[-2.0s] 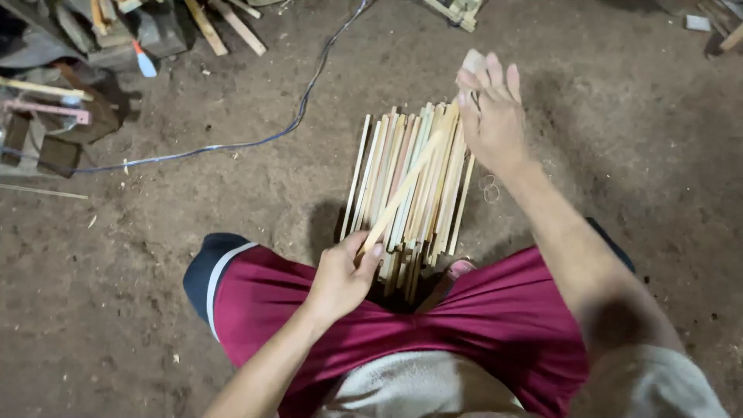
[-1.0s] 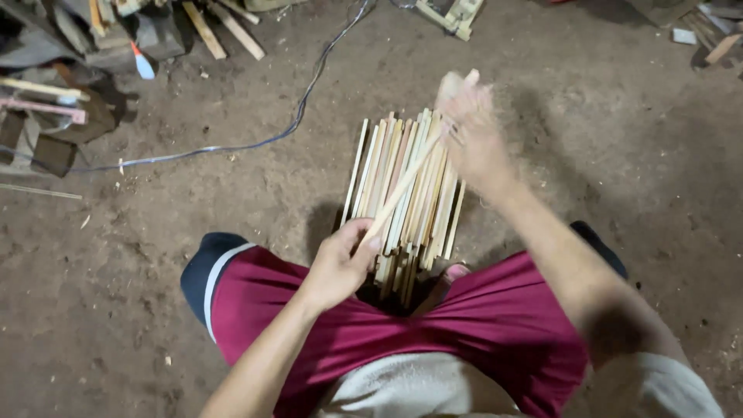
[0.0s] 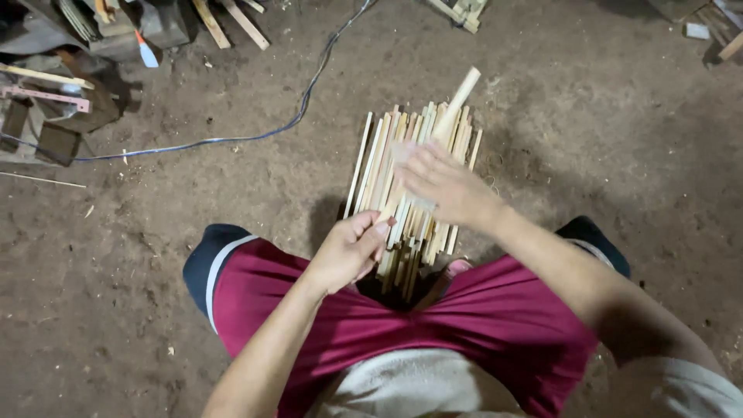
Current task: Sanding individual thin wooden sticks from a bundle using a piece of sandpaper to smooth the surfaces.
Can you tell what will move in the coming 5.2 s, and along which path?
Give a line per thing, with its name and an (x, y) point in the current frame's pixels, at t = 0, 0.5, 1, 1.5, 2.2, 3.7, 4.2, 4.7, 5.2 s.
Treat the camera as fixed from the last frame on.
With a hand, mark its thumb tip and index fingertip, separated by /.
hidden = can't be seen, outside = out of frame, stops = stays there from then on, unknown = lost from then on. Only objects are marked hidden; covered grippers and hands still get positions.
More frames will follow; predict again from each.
piece of sandpaper: (410, 168) (412, 170) (406, 177) (433, 147) (400, 200) (435, 138) (412, 164) (407, 179) (410, 169)
thin pale wooden stick: (425, 157) (451, 97) (430, 113) (438, 147) (443, 142) (423, 153) (418, 158) (437, 154) (429, 151)
left hand: (382, 223)/(387, 238) (395, 197)/(383, 200) (379, 213)/(393, 203) (371, 232)/(392, 229) (388, 222)/(389, 213) (374, 226)/(366, 227) (365, 216)/(352, 216) (358, 220)/(356, 215) (357, 219)/(352, 216)
right hand: (399, 199)/(387, 171) (416, 157)/(415, 156) (411, 205)/(383, 173) (439, 154)/(439, 125) (386, 225)/(375, 193) (423, 155)/(421, 127) (414, 193)/(392, 172) (390, 203)/(378, 187) (398, 187)/(385, 185)

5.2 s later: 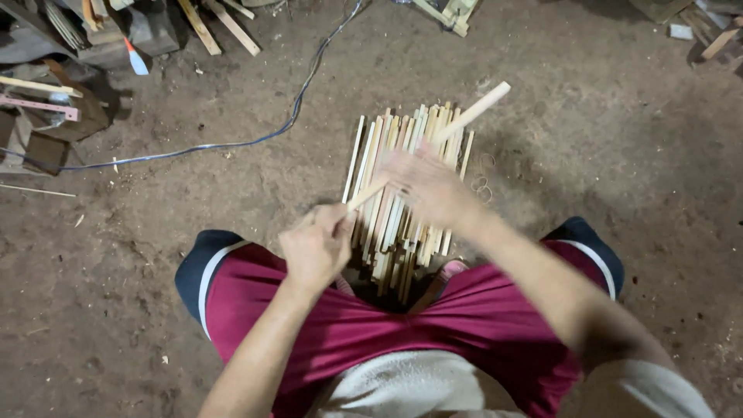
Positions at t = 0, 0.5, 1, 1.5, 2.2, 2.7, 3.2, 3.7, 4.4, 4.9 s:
piece of sandpaper: (402, 170) (434, 163) (414, 164) (406, 182) (460, 96) (410, 160) (430, 147) (457, 108) (470, 109) (379, 140)
thin pale wooden stick: (420, 151) (412, 158) (418, 80) (437, 129) (438, 147) (431, 137) (435, 105) (446, 156) (441, 174) (244, 142)
left hand: (350, 220)/(345, 217) (337, 216)/(332, 213) (409, 191)/(406, 194) (384, 220)/(373, 233) (382, 232)/(397, 225) (379, 225)/(394, 216) (387, 212)/(405, 211) (398, 254)/(413, 257) (386, 257)/(400, 261) (277, 209)/(283, 211)
right hand: (390, 188)/(377, 186) (417, 179)/(404, 165) (398, 154)/(398, 166) (390, 213)/(377, 176) (453, 119)/(445, 84) (398, 188)/(391, 154) (469, 136)/(427, 118) (476, 93)/(460, 100) (478, 99)/(474, 99) (388, 132)/(388, 131)

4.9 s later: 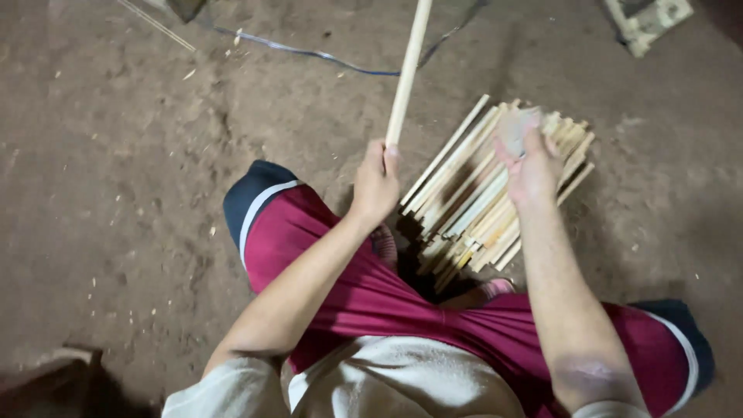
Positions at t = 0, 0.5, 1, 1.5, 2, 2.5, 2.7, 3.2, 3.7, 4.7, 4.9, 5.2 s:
piece of sandpaper: (518, 129) (401, 153) (399, 154) (472, 162) (511, 177) (596, 143) (590, 155) (622, 152) (573, 165) (694, 131) (543, 169) (634, 132)
thin pale wooden stick: (410, 67) (274, 107) (271, 108) (285, 110) stops
thin yellowish wooden stick: (445, 150) (445, 150) (445, 150) (445, 150) (469, 134) (661, 97) (655, 122) (625, 154) (608, 150) (577, 171) (594, 153) (573, 167)
left hand: (393, 149)/(394, 153) (292, 151)/(289, 157) (266, 158)/(272, 165) (426, 172)/(426, 173) (439, 170)/(432, 174) (547, 176)/(547, 185) (554, 194)/(545, 202) (540, 227)/(528, 215) (512, 211)/(504, 195) (476, 209)/(475, 195) (504, 204)/(488, 197) (487, 215)/(481, 204)
right hand: (534, 125)/(531, 124) (403, 141)/(411, 147) (396, 140)/(415, 152) (476, 148)/(484, 161) (519, 165)/(517, 177) (613, 130)/(603, 131) (608, 138)/(604, 138) (606, 154)/(668, 129) (557, 185)/(551, 157) (664, 143)/(669, 147) (518, 190)/(522, 159) (592, 159)/(595, 134)

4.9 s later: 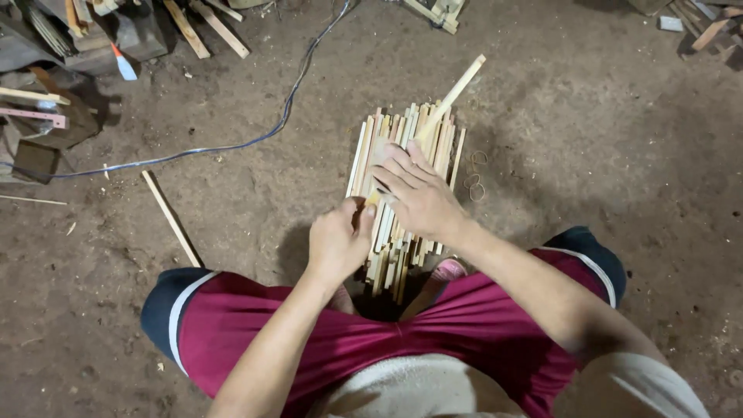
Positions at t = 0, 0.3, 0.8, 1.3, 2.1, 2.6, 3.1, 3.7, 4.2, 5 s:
piece of sandpaper: (389, 168) (437, 107) (384, 170) (376, 181) (433, 168) (430, 164) (424, 172) (381, 167) (412, 124) (410, 117)
thin yellowish wooden stick: (424, 135) (412, 154) (416, 138) (408, 140) (334, 203) (359, 152) (398, 181) (402, 147) (392, 183) (394, 173)
left hand: (378, 210)/(368, 209) (367, 227)/(362, 220) (367, 218)/(374, 219) (364, 228)/(363, 218) (293, 205)/(328, 196) (352, 169)/(368, 166) (357, 229)/(374, 236) (363, 221)/(379, 220) (351, 240)/(370, 245) (359, 239)/(378, 240)
right hand: (380, 194)/(369, 168) (422, 141)/(413, 121) (380, 203)/(360, 183) (387, 212)/(355, 191) (422, 178)/(415, 158) (428, 163)/(419, 156) (417, 172)/(401, 155) (370, 204)/(361, 173) (395, 167)/(386, 139) (427, 130)/(394, 131)

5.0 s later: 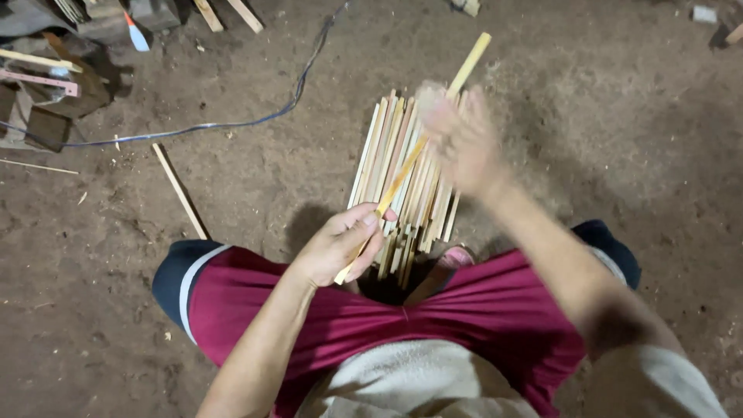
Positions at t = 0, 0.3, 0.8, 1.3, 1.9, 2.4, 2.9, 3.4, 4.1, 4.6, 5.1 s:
piece of sandpaper: (433, 102) (391, 186) (403, 149) (461, 80) (407, 160) (424, 144) (336, 147) (285, 186) (333, 175) (416, 161) (436, 146)
thin yellowish wooden stick: (412, 159) (414, 161) (403, 169) (407, 177) (420, 157) (416, 159) (249, 126) (155, 202) (178, 208) stops
thin whitish wooden stick: (362, 161) (362, 161) (362, 161) (362, 161) (362, 161) (362, 161) (362, 161) (362, 161) (362, 161) (368, 163) (381, 134)
left hand: (376, 223)/(395, 225) (376, 215)/(380, 236) (370, 222)/(386, 226) (363, 224)/(374, 247) (377, 220)/(376, 204) (371, 217)/(368, 199) (269, 195)/(270, 200) (188, 245)/(188, 245) (274, 206)/(272, 206) (361, 206)/(347, 203) (371, 169)/(371, 170)
right hand: (450, 116)/(416, 116) (402, 192)/(383, 170) (397, 187)/(378, 159) (437, 141)/(430, 112) (414, 174)/(409, 152) (422, 163)/(410, 154) (333, 160)/(348, 180) (282, 188)/(299, 197) (332, 170)/(337, 185) (420, 153)/(412, 169) (437, 136)/(430, 143)

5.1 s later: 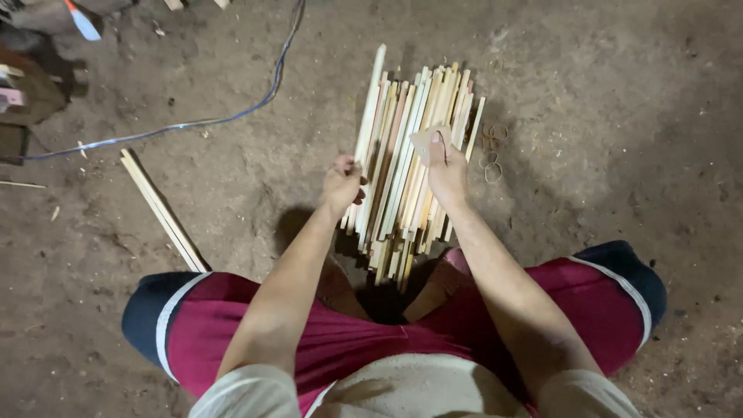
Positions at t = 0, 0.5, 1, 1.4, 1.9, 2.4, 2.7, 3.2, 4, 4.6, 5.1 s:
piece of sandpaper: (430, 143) (523, 74) (489, 116) (451, 130) (381, 203) (425, 164) (435, 173) (426, 168) (403, 180) (446, 173) (430, 155)
thin whitish wooden stick: (367, 125) (439, 182) (432, 181) (428, 182) (435, 160) (404, 224) (289, 137) (397, 183) (410, 190) (388, 210) (420, 173)
left hand: (358, 165)/(359, 164) (390, 231)/(388, 253) (366, 245)/(362, 223) (378, 251)/(382, 253) (370, 249)/(382, 237) (352, 266)/(365, 285) (270, 199)/(319, 188) (382, 228)/(384, 234) (371, 243)/(369, 243) (363, 251)/(362, 236) (361, 244)/(354, 236)
right hand: (429, 133)/(423, 138) (485, 118)/(472, 94) (461, 161)/(444, 143) (433, 178)/(421, 145) (378, 228)/(364, 192) (407, 214)/(400, 174) (412, 182)/(433, 183) (404, 199)/(410, 162) (400, 188)/(388, 164) (432, 172)/(416, 157) (399, 184)/(403, 189)

